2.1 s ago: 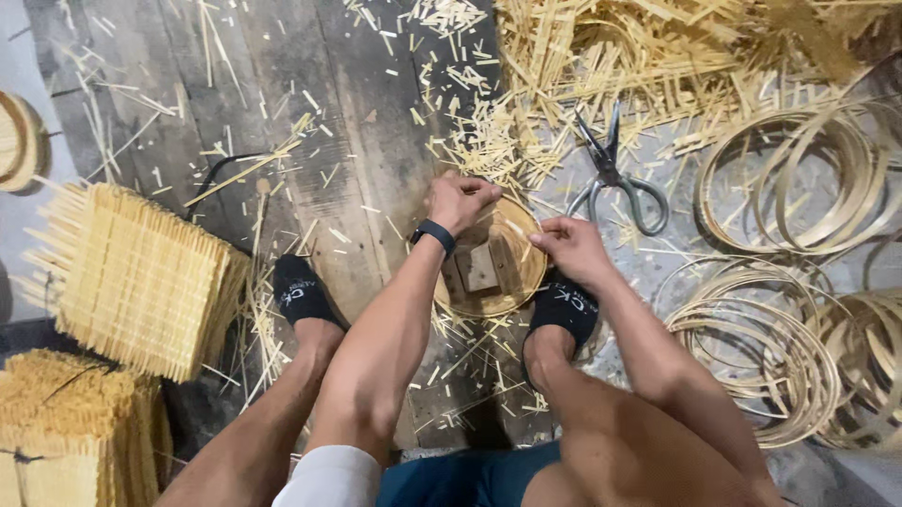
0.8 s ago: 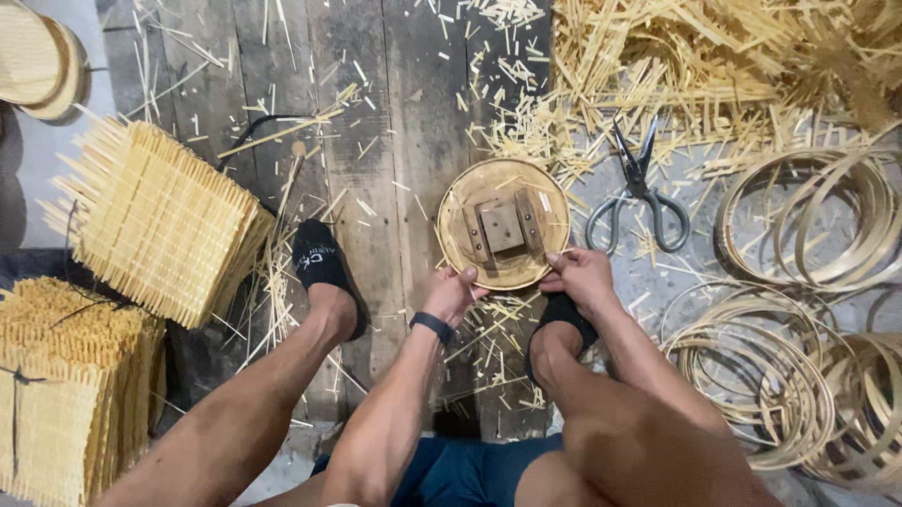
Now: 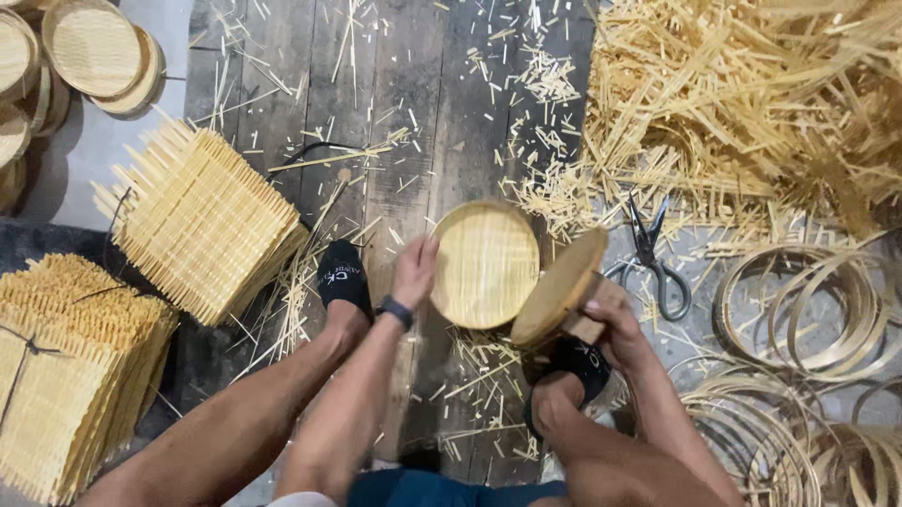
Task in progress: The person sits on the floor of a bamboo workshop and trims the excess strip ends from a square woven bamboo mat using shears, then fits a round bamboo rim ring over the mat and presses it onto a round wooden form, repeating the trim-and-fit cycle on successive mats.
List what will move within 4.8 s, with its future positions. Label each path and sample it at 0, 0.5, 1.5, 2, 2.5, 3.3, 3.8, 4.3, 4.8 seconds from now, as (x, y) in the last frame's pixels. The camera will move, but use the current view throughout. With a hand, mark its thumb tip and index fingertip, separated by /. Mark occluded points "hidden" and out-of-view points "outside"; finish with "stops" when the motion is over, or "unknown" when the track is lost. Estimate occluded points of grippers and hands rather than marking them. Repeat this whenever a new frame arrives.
round wooden form with handle: (561, 289) (564, 285) (499, 245) (499, 245) hidden hidden hidden hidden hidden
round woven bamboo tray: (483, 265) outside hidden hidden hidden hidden hidden hidden hidden
square woven bamboo mat: hidden hidden (270, 167) (278, 175) (450, 203) (485, 268) (495, 261) stops
small stack of woven bamboo mats: (202, 223) (202, 223) (278, 173) (283, 180) (279, 197) stops
bamboo rim ring: hidden hidden hidden hidden hidden hidden (847, 339) (832, 405) (577, 466)
left hand: (427, 247)/(435, 259) (491, 222)/(494, 228) (314, 216)/(313, 210) (324, 243)/(304, 211) (441, 271)/(461, 257) (411, 266)/(401, 251) (359, 238)/(330, 221) (556, 243)/(561, 218) (525, 258)/(526, 319)
right hand: (592, 305)/(577, 279) (600, 301)/(581, 277) (558, 287)/(549, 295) (561, 298)/(551, 303) (595, 262)/(569, 259) (555, 277)/(571, 263) (765, 348)/(790, 345) (709, 365)/(709, 359) (532, 344)/(554, 335)

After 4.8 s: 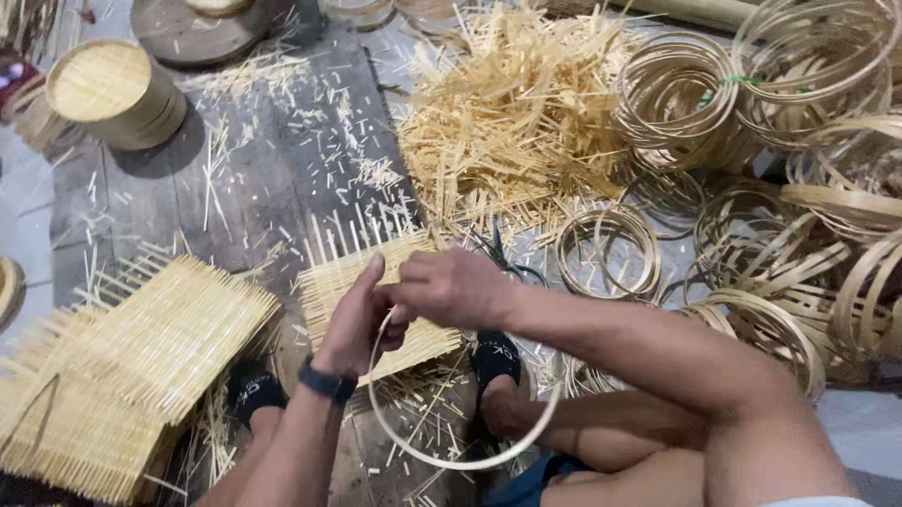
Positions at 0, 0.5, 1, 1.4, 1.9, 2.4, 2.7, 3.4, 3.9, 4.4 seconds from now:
bamboo rim ring: (465, 377) (452, 257) (405, 318) (370, 277) (382, 302) (388, 304) (390, 308) (370, 296) (374, 302) (388, 311)
left hand: (375, 260)/(393, 300) (294, 253)/(331, 255) (327, 249)/(328, 272) (285, 257)/(291, 277) (330, 315)/(324, 312) (337, 323)/(330, 321) (341, 323)/(336, 323) (433, 285)/(440, 278) (382, 260)/(382, 263) (376, 255)/(372, 273)
right hand: (398, 308)/(408, 294) (429, 200)/(420, 207) (425, 232)/(427, 259) (440, 228)/(432, 261) (429, 273)/(432, 264) (434, 278)/(436, 271) (437, 278)/(440, 270) (401, 379)/(386, 360) (380, 295)/(372, 272) (403, 251)/(406, 261)

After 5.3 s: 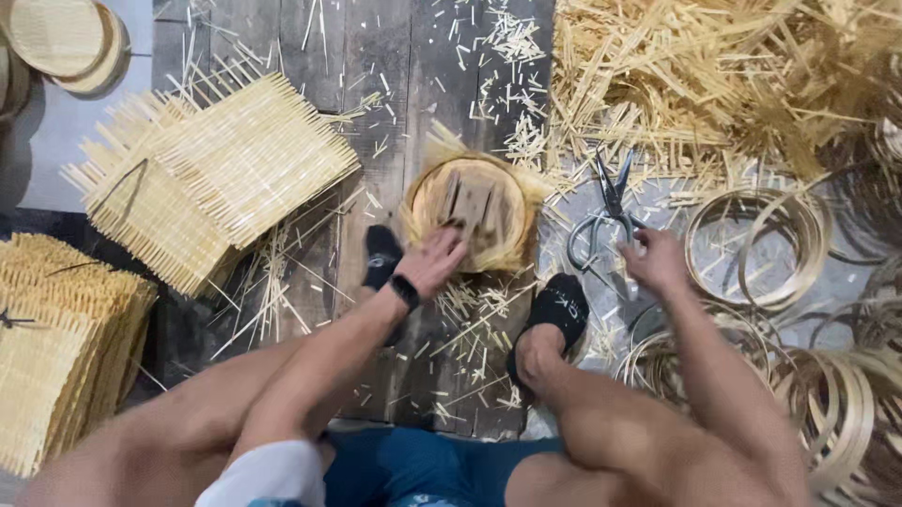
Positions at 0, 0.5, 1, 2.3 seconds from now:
round wooden form with handle: (469, 208) (478, 209) (483, 220) (483, 234)
square woven bamboo mat: (471, 218) (480, 217) (483, 227) (477, 242)
bamboo rim ring: (469, 214) (479, 207) (482, 218) (483, 233)
metal shears: (613, 208) (610, 212) (614, 271) (575, 210)
left hand: (447, 267)/(470, 239) (497, 243)/(468, 174) (509, 251)/(474, 183) (510, 263)/(475, 196)
right hand: (615, 242)/(636, 232) (592, 259)/(612, 260) (600, 307)/(616, 308) (584, 244)/(604, 225)

